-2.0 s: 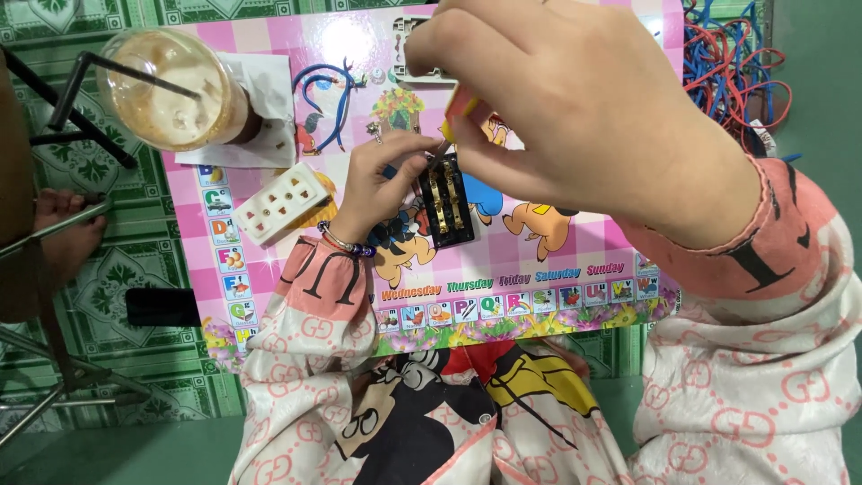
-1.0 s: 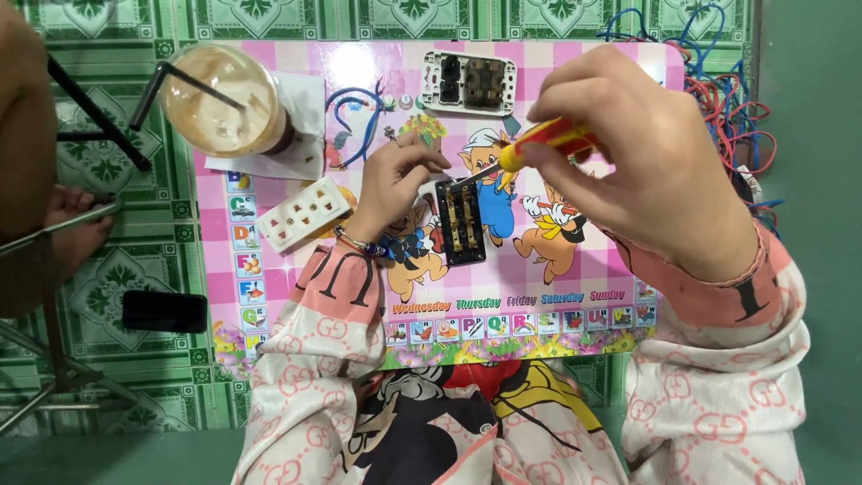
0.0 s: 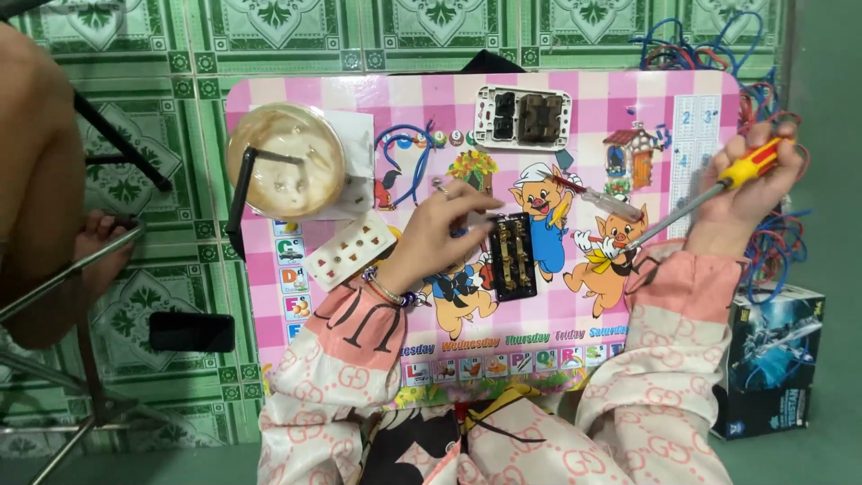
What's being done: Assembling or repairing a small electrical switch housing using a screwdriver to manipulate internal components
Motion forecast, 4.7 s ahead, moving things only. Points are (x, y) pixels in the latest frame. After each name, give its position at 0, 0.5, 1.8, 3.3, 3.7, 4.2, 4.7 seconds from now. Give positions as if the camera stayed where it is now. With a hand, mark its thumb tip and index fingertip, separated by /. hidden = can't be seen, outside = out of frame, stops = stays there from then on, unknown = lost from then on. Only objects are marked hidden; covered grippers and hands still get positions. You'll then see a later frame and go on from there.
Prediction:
red and yellow screwdriver: (731, 176) (696, 177) (631, 248) stops
black socket base with brass contacts: (512, 256) (512, 256) (511, 256) (519, 272) (516, 269) (511, 265) (503, 257)
left hand: (487, 228)/(500, 206) (431, 209)/(447, 189) (514, 286)/(528, 236) (532, 307)/(522, 251) (527, 298)/(522, 245) (522, 302)/(512, 228) (510, 298)/(506, 224)
right hand: (787, 143)/(785, 134) (747, 147)/(740, 143) (551, 241)/(541, 223) (552, 263)/(549, 247) (548, 255)/(529, 242) (558, 242)/(556, 215) (584, 209)/(585, 197)

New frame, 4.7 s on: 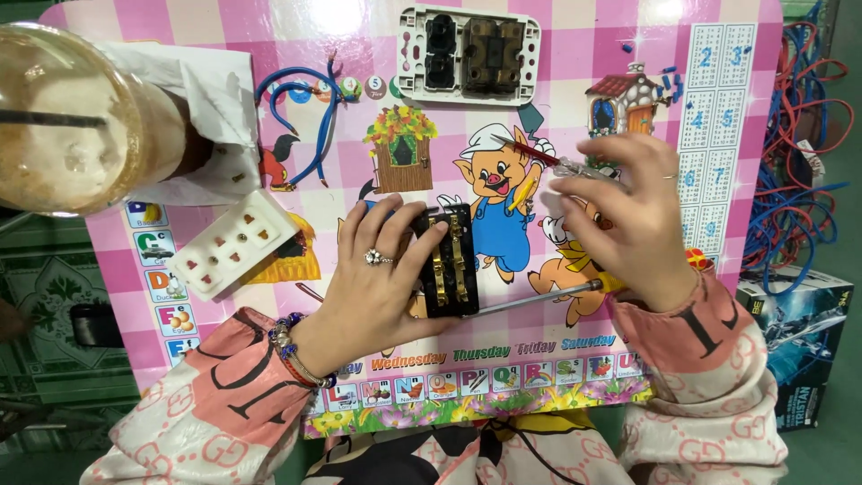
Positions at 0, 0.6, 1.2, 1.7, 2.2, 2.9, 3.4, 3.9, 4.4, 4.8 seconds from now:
short yellow wire piece: (523, 193) (525, 195) (552, 217) (555, 213) (526, 239) (506, 239) (517, 206) (527, 181) stops
left hand: (454, 316)/(444, 223) (466, 321)/(446, 221) (465, 316)/(444, 222) (466, 313)/(444, 224) (466, 310)/(447, 231) (424, 269)/(435, 234) (387, 250)/(406, 269) (392, 249)/(413, 251) (395, 293)/(394, 306) (389, 273)/(402, 259)
right hand: (559, 201)/(560, 185) (534, 191)/(543, 185) (565, 233)/(572, 218) (560, 243)/(573, 231) (535, 249)/(550, 245) (523, 250)/(526, 246) (535, 202)/(534, 201) (556, 183)/(550, 180) (636, 230)/(661, 235) (648, 192)/(661, 184)

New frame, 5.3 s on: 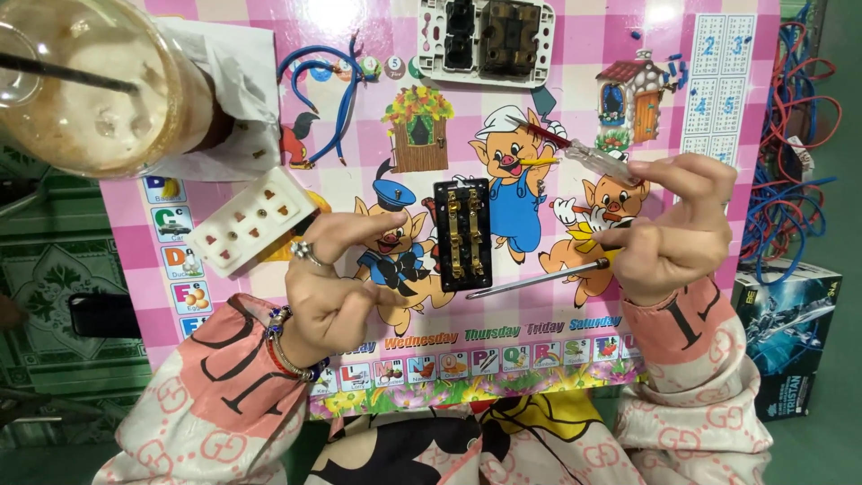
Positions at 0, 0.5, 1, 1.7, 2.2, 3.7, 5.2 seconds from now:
white socket cover plate: (252, 221) (252, 221) (252, 221) (252, 221) (252, 221) (252, 221) (465, 230)
left hand: (374, 293)/(407, 297) (308, 294)/(323, 237) (402, 264)/(407, 241) (464, 291)/(466, 200) (465, 295)/(467, 195) (457, 288)/(458, 276) (410, 236)/(460, 252)
right hand: (628, 227)/(605, 237) (597, 205)/(571, 177) (460, 289)/(477, 222) (474, 276)/(477, 234) (474, 281)/(477, 233) (678, 231)/(694, 230) unknown

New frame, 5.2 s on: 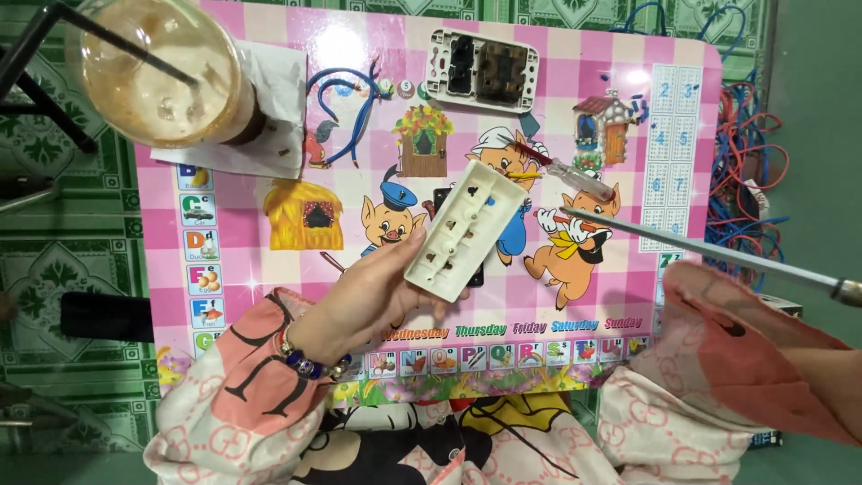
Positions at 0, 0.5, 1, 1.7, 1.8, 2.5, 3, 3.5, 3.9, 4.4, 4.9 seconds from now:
red and yellow screwdriver: hidden hidden (615, 223) (586, 217) (574, 211) (574, 228) (587, 244) (600, 250) (601, 244) (598, 247) (598, 253)
black socket base with brass contacts: (455, 232) (455, 232) (462, 240) (461, 242) (461, 241) (462, 240) (464, 244) stops
white socket cover plate: (466, 230) (325, 205) (303, 221) stops
left hand: (417, 233)/(460, 252) (322, 242)/(287, 185) (478, 301)/(458, 207) (462, 296)/(458, 200) (462, 296)/(459, 200) (463, 295)/(459, 198) (464, 302)/(463, 206) stops

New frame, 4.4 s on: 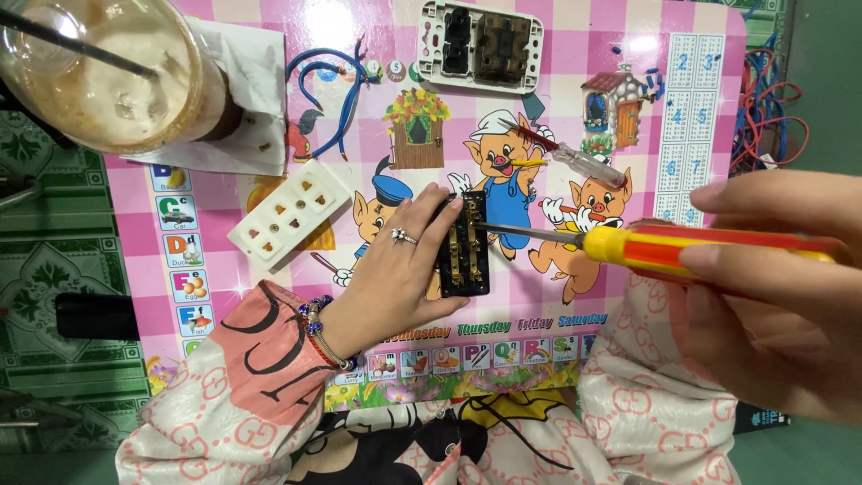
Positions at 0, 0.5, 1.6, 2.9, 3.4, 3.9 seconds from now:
red and yellow screwdriver: (605, 244) (605, 250) (596, 255) outside hidden hidden
black socket base with brass contacts: (465, 244) (464, 244) (466, 245) (496, 261) stops
left hand: (464, 302)/(457, 202) (464, 300)/(460, 201) (464, 300)/(461, 202) (537, 210)/(541, 174) (529, 189)/(521, 183) (455, 175)/(466, 166)
right hand: (694, 299)/(715, 247) (692, 295)/(706, 264) (682, 317)/(710, 289) unknown

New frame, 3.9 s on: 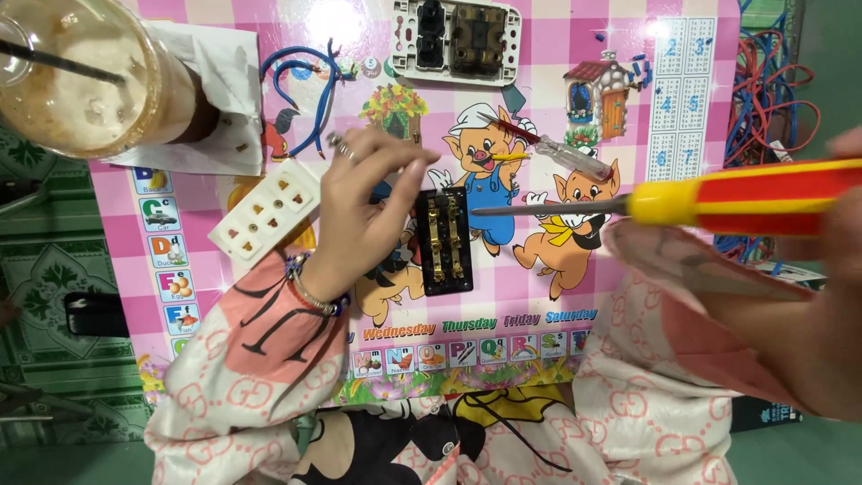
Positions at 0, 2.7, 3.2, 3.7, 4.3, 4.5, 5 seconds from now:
red and yellow screwdriver: hidden (616, 172) (605, 191) (736, 229) (631, 286) (619, 305) (590, 285)
black socket base with brass contacts: (444, 241) (414, 247) (426, 267) (426, 267) (426, 267) (423, 251) (422, 248)
left hand: (423, 167)/(435, 158) (444, 289)/(444, 193) (486, 214)/(478, 197) (502, 201)/(491, 197) (392, 225)/(394, 198) (437, 293)/(426, 201) (435, 299)/(438, 199)

